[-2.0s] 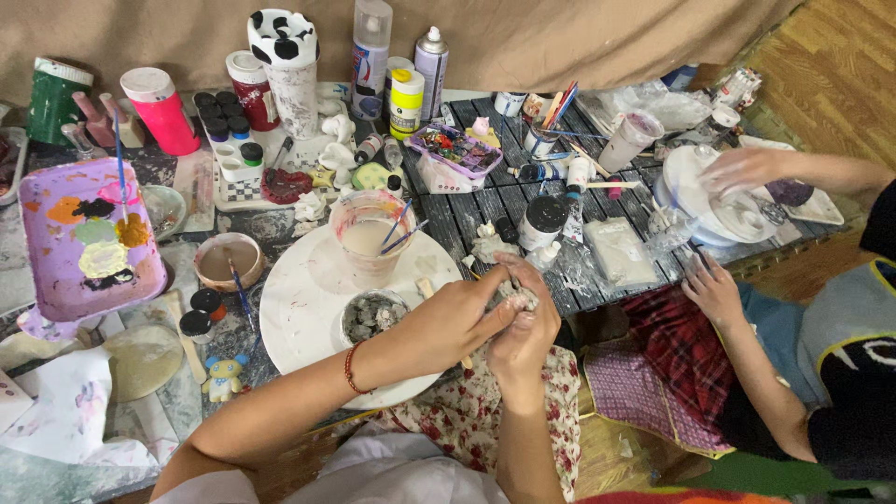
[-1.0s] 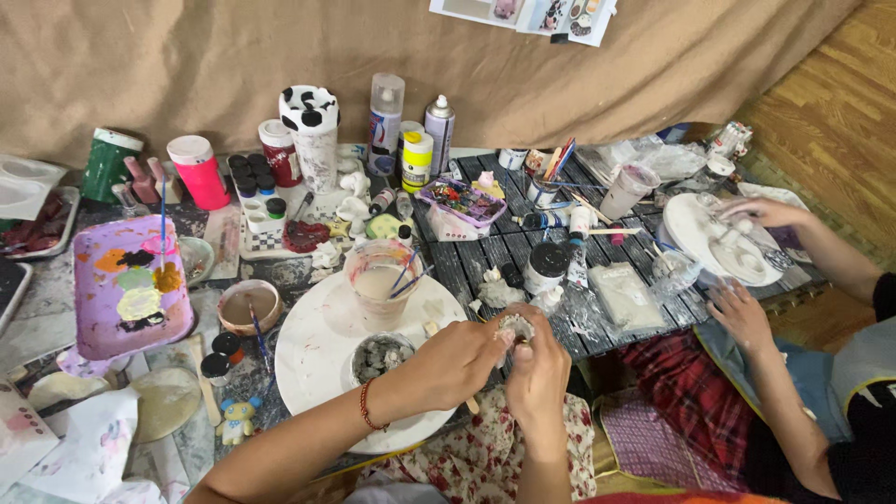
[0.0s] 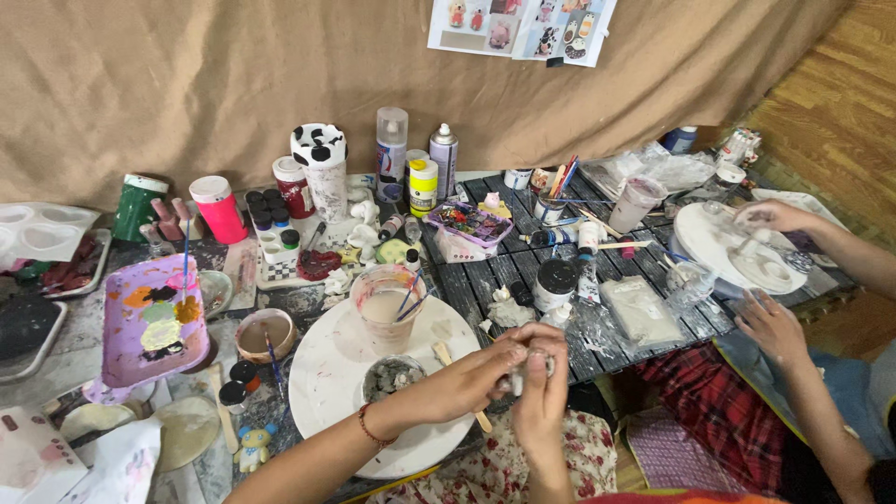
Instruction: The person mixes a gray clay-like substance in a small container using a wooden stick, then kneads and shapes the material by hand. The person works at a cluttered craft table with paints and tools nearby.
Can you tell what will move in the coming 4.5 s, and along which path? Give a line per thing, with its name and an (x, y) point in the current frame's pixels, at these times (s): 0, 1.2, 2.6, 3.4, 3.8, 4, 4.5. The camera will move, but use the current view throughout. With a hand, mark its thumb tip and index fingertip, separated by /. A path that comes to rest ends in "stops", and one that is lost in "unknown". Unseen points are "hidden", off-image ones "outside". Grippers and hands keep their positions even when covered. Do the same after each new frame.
lump of gray clay: (518, 374) (527, 361) (532, 378) (537, 377) (545, 366) (548, 362) (526, 368)
left hand: (516, 348)/(535, 354) (531, 375)/(533, 351) (530, 386)/(519, 371) (521, 389)/(514, 382) (525, 377)/(525, 369) (525, 378)/(521, 362) (527, 378)/(524, 361)
right hand: (537, 354)/(525, 348) (610, 383)/(569, 394) (531, 382)/(507, 380) (535, 387)/(523, 393) (543, 387)/(541, 381) (542, 376)/(540, 380) (528, 392)/(526, 404)

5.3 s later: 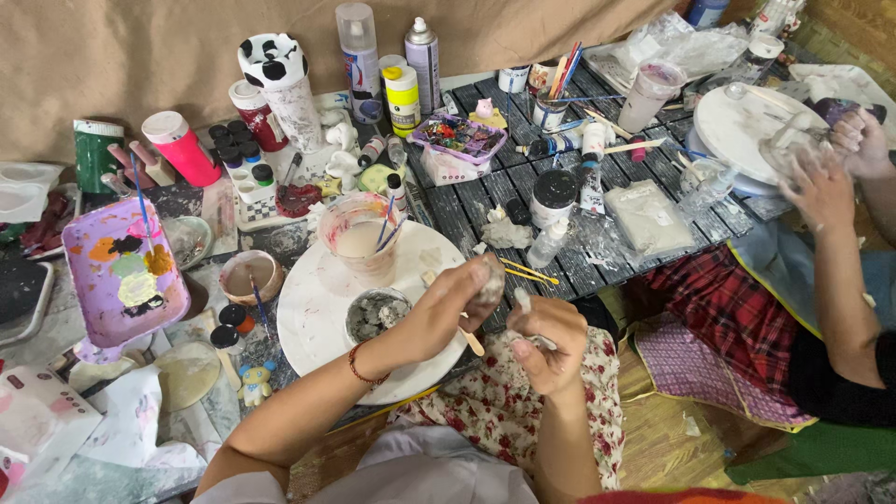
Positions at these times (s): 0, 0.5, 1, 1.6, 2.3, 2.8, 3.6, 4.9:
lump of gray clay: (493, 290) (497, 283) (503, 291) (513, 296) (509, 299) (501, 283) (520, 287) (529, 291)
left hand: (480, 263)/(492, 297) (485, 261)/(507, 272) (498, 289)/(502, 283) (503, 299)/(505, 277) (510, 313)/(499, 297) (477, 297)/(485, 279) (466, 276)/(462, 280) (507, 301)/(531, 254)
right hand: (516, 340)/(518, 341) (499, 292)/(507, 304) (521, 305)/(515, 315) (520, 294)/(518, 287) (520, 301)/(509, 286) (491, 298)/(518, 265) (512, 286)/(501, 289) (557, 303)/(510, 274)

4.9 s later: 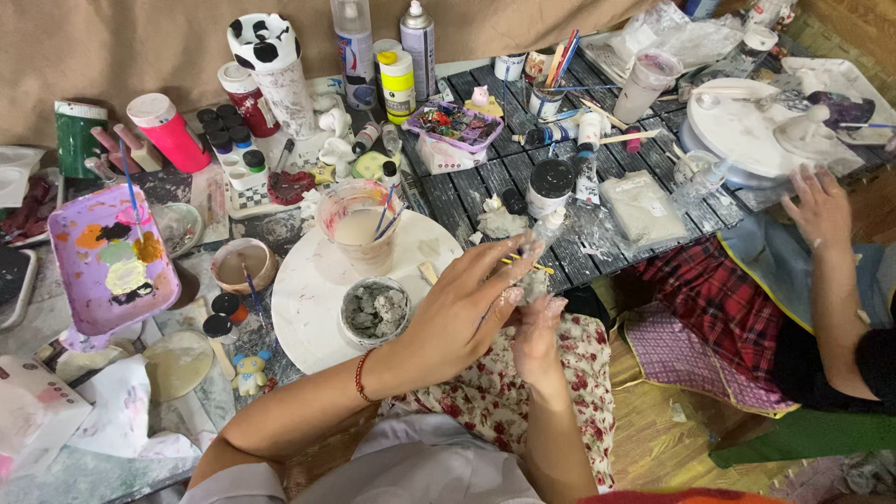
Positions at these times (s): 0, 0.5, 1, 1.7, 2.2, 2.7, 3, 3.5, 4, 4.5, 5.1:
lump of gray clay: (531, 287) (527, 284) (529, 297) (525, 310) (524, 290) (520, 293) (514, 285) (523, 280) (524, 288) (519, 283) (497, 293)
left hand: (511, 297)/(537, 250) (518, 295)/(535, 260) (516, 297)/(543, 260) (503, 286)/(540, 258) (518, 313)/(508, 280) (515, 312)/(518, 289) (511, 305)/(508, 285) (513, 298)/(504, 279) (505, 299)/(505, 287) (505, 289)/(497, 280) (498, 287)/(494, 274)
right hand: (556, 300)/(509, 271) (540, 297)/(513, 306) (557, 296)/(517, 293) (535, 312)/(511, 290) (543, 297)/(518, 240) (540, 298)/(494, 245) (534, 288)/(493, 242) (542, 286)/(517, 241) (542, 289)/(513, 243) (545, 281)/(512, 233) (523, 291)/(481, 237)

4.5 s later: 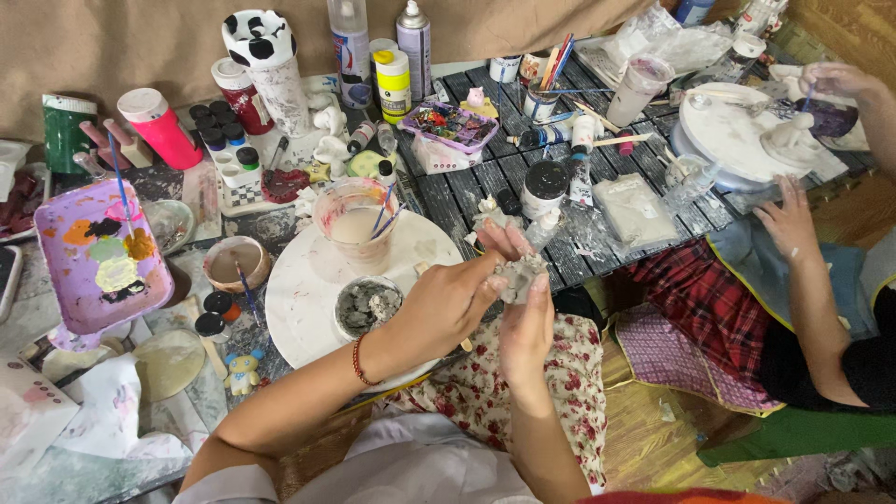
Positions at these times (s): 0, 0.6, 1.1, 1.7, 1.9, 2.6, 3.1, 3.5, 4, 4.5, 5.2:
lump of gray clay: (518, 277) (496, 288) (507, 277) (506, 268) (503, 274) (507, 277) (499, 276) (491, 249) (488, 258) (507, 278) (496, 282)
left hand: (504, 283)/(496, 274) (497, 281)/(493, 268) (503, 300)/(498, 244) (503, 309)/(501, 248) (489, 303)/(502, 255) (493, 285)/(483, 206) (472, 262)/(497, 264) (476, 258)/(478, 225) (495, 278)/(494, 227) (519, 304)/(497, 278) (492, 301)/(487, 278)
right hand: (545, 276)/(512, 227) (524, 286)/(480, 231) (562, 288)/(509, 218) (569, 318)/(529, 220) (572, 307)/(529, 215) (510, 285)/(508, 261) (509, 288)/(504, 267) (485, 280)/(506, 243) (487, 280)/(498, 246) (503, 285)/(513, 267) (487, 306)/(486, 258)

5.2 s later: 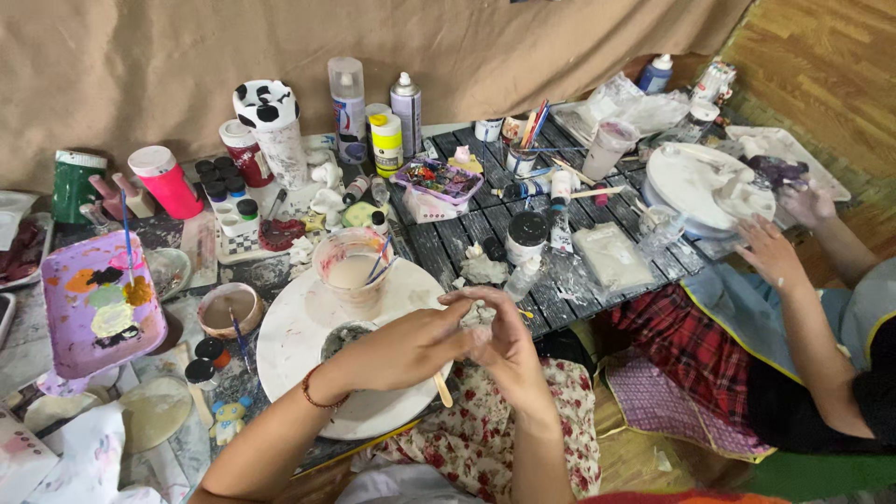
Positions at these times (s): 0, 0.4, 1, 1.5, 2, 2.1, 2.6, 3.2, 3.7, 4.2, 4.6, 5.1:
lump of gray clay: (477, 319) (483, 308) (495, 329) (475, 295) (436, 322) (418, 327) (364, 349) (371, 353) (401, 383) (505, 393) (523, 415) (502, 405)
left hand: (473, 337)/(469, 315) (464, 302)/(479, 306) (489, 346)/(495, 318) (457, 304)/(456, 305) (413, 345)/(416, 321) (394, 353)/(392, 345) (347, 350)/(384, 357) (379, 362)/(386, 347) (374, 375)/(409, 364) (501, 390)/(515, 382) (520, 387)/(537, 389) (498, 373)/(531, 366)
right hand: (468, 342)/(467, 296) (483, 311)/(491, 291) (506, 329)/(494, 307) (478, 294)/(480, 293) (436, 327)/(435, 310) (416, 331)/(415, 312) (369, 354)/(361, 323) (389, 385)/(380, 316) (395, 393)/(388, 353) (529, 403)/(515, 353) (570, 412)/(547, 383) (494, 406)/(503, 376)

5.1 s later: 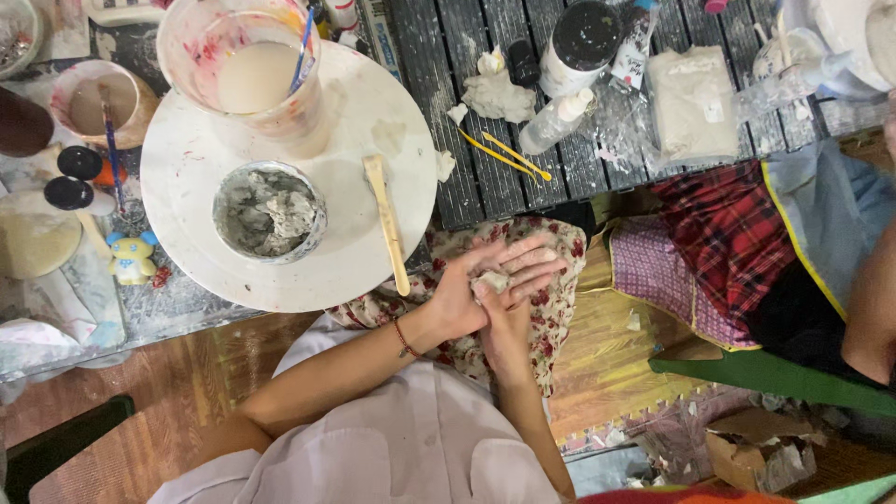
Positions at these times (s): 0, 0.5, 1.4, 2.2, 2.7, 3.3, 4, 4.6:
lump of gray clay: (493, 283) (501, 296) (487, 283) (485, 281) (496, 280) (497, 283) (472, 269) (377, 308)
left hand: (499, 246)/(544, 245) (504, 250)/(554, 249) (511, 292)/(522, 241) (490, 262)/(537, 232) (491, 233)/(543, 220) (485, 224)/(552, 228) (457, 221)/(520, 203) (382, 280)/(418, 277)
right hand: (483, 283)/(503, 245) (507, 290)/(528, 262) (533, 278)/(511, 244) (508, 287)/(510, 245) (501, 282)/(551, 260) (506, 287)/(542, 263) (484, 296)/(493, 291) (438, 302)/(456, 273)

